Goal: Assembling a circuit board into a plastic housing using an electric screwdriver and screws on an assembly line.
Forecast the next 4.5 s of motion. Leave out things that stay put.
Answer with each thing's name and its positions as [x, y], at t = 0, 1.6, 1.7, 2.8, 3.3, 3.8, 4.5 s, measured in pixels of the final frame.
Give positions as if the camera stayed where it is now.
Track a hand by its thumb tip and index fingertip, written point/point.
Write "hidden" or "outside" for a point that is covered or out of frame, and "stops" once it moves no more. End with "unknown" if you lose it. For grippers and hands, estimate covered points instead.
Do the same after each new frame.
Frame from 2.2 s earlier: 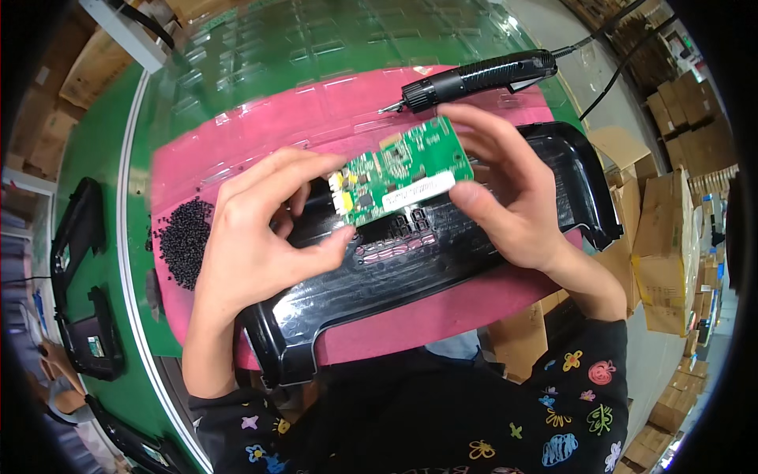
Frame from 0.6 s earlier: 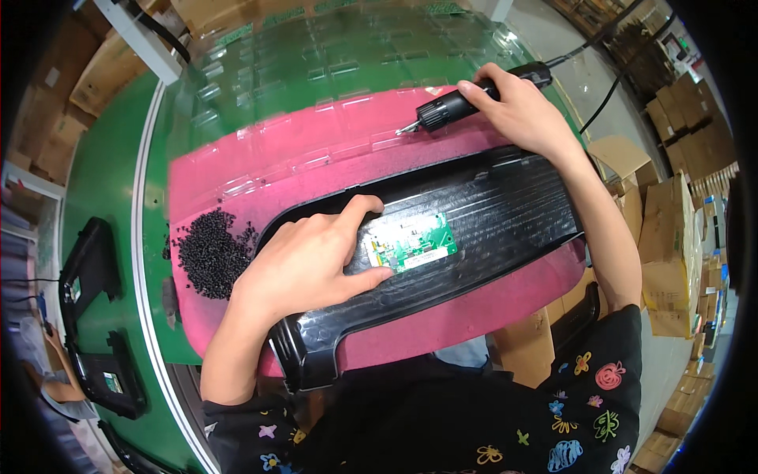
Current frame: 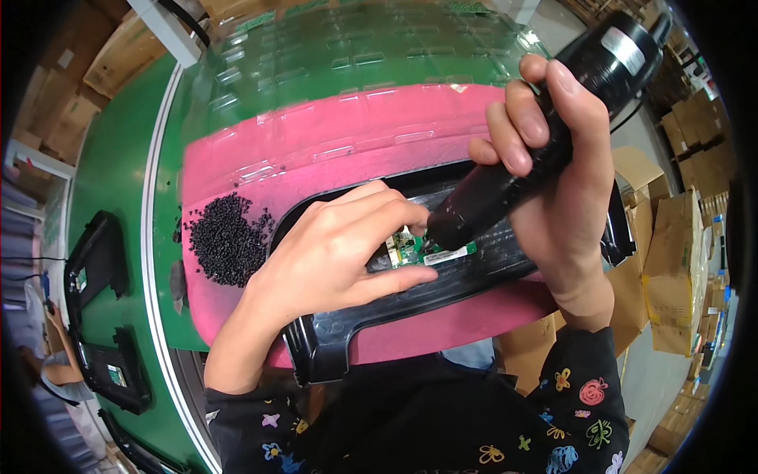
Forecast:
black electric screwdriver: [545, 136] [539, 220] [539, 220] [544, 223] [549, 224] [541, 225] [541, 235]
left hand: [415, 266]/[419, 216] [405, 243]/[400, 227] [405, 243]/[400, 227] [407, 239]/[400, 225] [416, 254]/[405, 232] [411, 255]/[409, 237] [408, 258]/[414, 242]
right hand: [556, 57]/[521, 69] [651, 265]/[647, 181] [652, 270]/[649, 184] [663, 284]/[663, 195] [663, 275]/[660, 193] [663, 285]/[660, 191] [631, 328]/[649, 227]

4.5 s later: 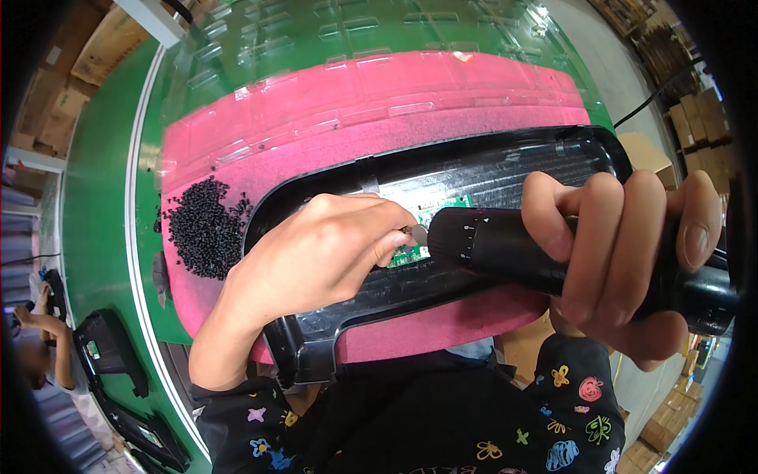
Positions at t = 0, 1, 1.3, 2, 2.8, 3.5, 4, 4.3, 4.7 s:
black plastic housing: [432, 261] [437, 249] [427, 250] [421, 259] [415, 267] [414, 266] [414, 266] [414, 266] [398, 271]
black electric screwdriver: [568, 258] [572, 134] [577, 167] [545, 236] [507, 134] [538, 236] [542, 247] [535, 239] [508, 286]
left hand: [397, 250]/[403, 231] [376, 247]/[377, 245] [389, 250]/[385, 244] [397, 230]/[388, 219] [363, 195]/[345, 204] [397, 241]/[380, 228] [378, 239]/[375, 231] [375, 208]/[383, 198] [367, 190]/[365, 190]
right hand: [651, 372]/[693, 254] [535, 141]/[524, 90] [598, 157]/[569, 98] [656, 314]/[665, 189] [382, 201]/[386, 124] [667, 276]/[654, 179] [636, 287]/[620, 170] [545, 280]/[543, 171] [407, 363]/[458, 259]

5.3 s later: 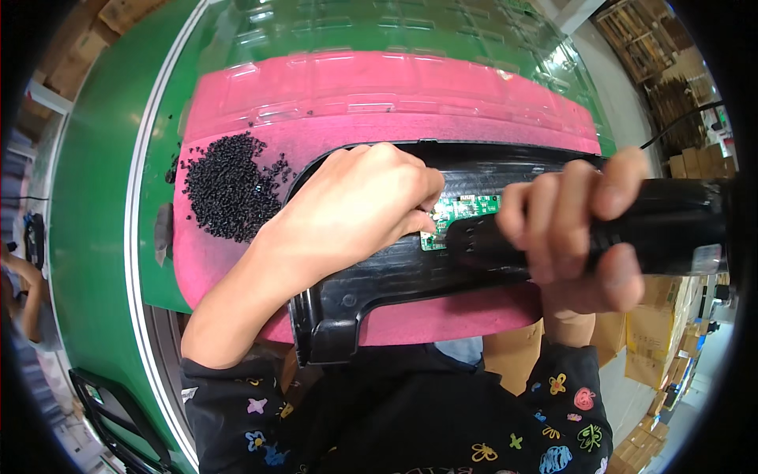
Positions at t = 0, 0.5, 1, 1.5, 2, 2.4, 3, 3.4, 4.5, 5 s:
green circuit board: [456, 216] [456, 216] [456, 216] [456, 216] [456, 216] [456, 216] [457, 221] [318, 95] hidden hidden
black plastic housing: [444, 251] [444, 251] [444, 251] [444, 251] [444, 251] [444, 251] [477, 218] [479, 27] hidden hidden
black electric screwdriver: [586, 233] [603, 230] [612, 220] [619, 192] [621, 206] [604, 163] [553, 106] stops
black plastic housing: hidden hidden hidden hidden hidden hidden hidden [603, 274] [535, 253] [598, 278]
left hand: [422, 219]/[419, 196] [444, 244]/[436, 217] [443, 262]/[460, 190] [399, 137]/[374, 101] [413, 149]/[429, 137] [388, 124]/[394, 107] [396, 155]/[381, 142] [180, 63]/[157, 49] unknown
right hand: [626, 268]/[617, 195] [688, 275]/[687, 202] [699, 273]/[700, 186] [635, 189]/[627, 148] [621, 221]/[604, 166] [642, 123]/[609, 109] [666, 147]/[670, 132] [665, 235]/[669, 232] [503, 269]/[508, 273] [584, 295]/[576, 287]

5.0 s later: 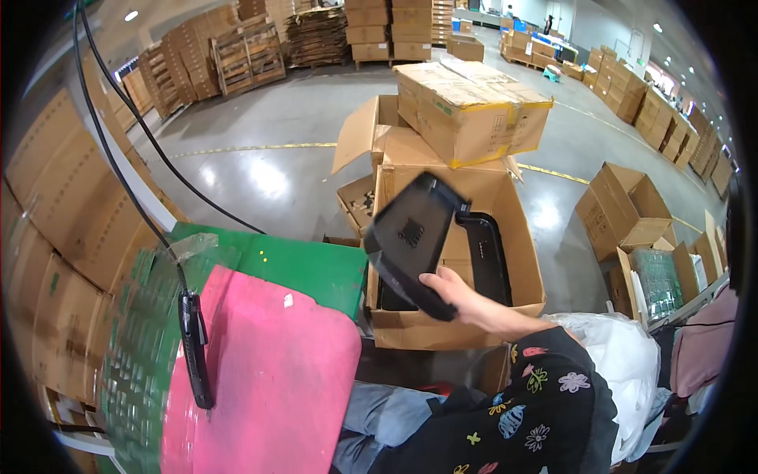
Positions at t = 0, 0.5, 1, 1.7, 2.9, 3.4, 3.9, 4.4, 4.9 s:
black electric screwdriver: [195, 350] [195, 350] [195, 350] [195, 350] [195, 350] [195, 350] [195, 350] [195, 350] [209, 330]
black plastic housing: [415, 241] [340, 326] [299, 411] [301, 444] [307, 445] stops
green circuit board: hidden hidden hidden [151, 258] [242, 436] [273, 452] [277, 462] outside outside
left hand: outside [232, 473]/[203, 449] [235, 473]/[227, 470] [245, 473]/[226, 472] outside/[208, 459] outside/[243, 464] outside/[267, 473] outside outside
right hand: [418, 283]/[411, 284] [364, 356]/[360, 313] [343, 407]/[333, 401] [176, 249]/[162, 251] [244, 444]/[175, 427] [296, 438]/[254, 421] [309, 432]/[268, 425] [304, 421]/[246, 395] [179, 302]/[171, 247]

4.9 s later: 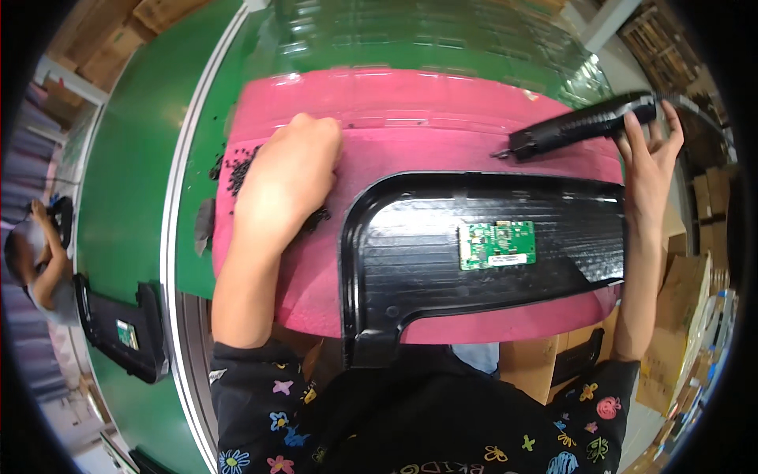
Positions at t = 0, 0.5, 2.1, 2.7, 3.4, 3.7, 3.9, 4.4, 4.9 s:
black electric screwdriver: [580, 126] [586, 128] [618, 209] [632, 188] [625, 183] [620, 182] [620, 201] [611, 217] [607, 229]
green circuit board: [496, 244] [496, 244] [496, 244] [499, 229] [495, 234] stops
bunch of small black screws: hidden hidden [482, 194] hidden hidden hidden [526, 211] [511, 224] [505, 236]
left hand: [321, 174]/[323, 161] [392, 130]/[394, 114] [468, 212]/[472, 185] [463, 231]/[464, 219] [454, 244]/[460, 231] [452, 246]/[456, 233] [465, 232]/[465, 224] [476, 219]/[476, 211] [474, 230]/[475, 223]
right hand: [630, 112]/[652, 99] [638, 110]/[606, 63] [684, 280]/[699, 196] [670, 203]/[645, 155] [638, 180]/[619, 146] [635, 183]/[612, 141] [682, 205]/[663, 160] [699, 232]/[692, 185] [697, 259]/[693, 205]

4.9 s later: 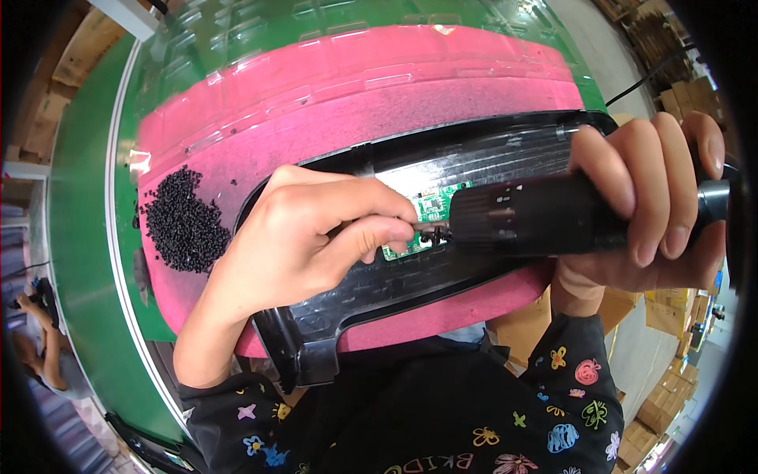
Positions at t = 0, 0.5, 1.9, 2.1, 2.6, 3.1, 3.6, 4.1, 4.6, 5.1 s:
black electric screwdriver: [583, 213] [612, 179] [604, 136] [604, 162] [590, 225] [567, 211] [538, 171] [489, 165] [551, 233] [552, 245]
black plastic housing: [429, 243] [439, 230] [435, 243] [428, 249] [428, 249] [428, 249] [422, 256] [423, 256] stops
green circuit board: [428, 220] [427, 219] [430, 222] [422, 224] [422, 237] stops
left hand: [400, 227]/[399, 217] [376, 199]/[353, 200] [378, 200]/[369, 194] [381, 207]/[374, 199] [397, 221]/[395, 208] [391, 213]/[389, 193] [353, 169]/[367, 155] [348, 183]/[346, 173] [379, 213]/[395, 182] [410, 273]/[380, 101]
right hand: [715, 255]/[706, 166] [653, 262]/[640, 156] [634, 203]/[573, 108] [676, 206]/[614, 109] unknown

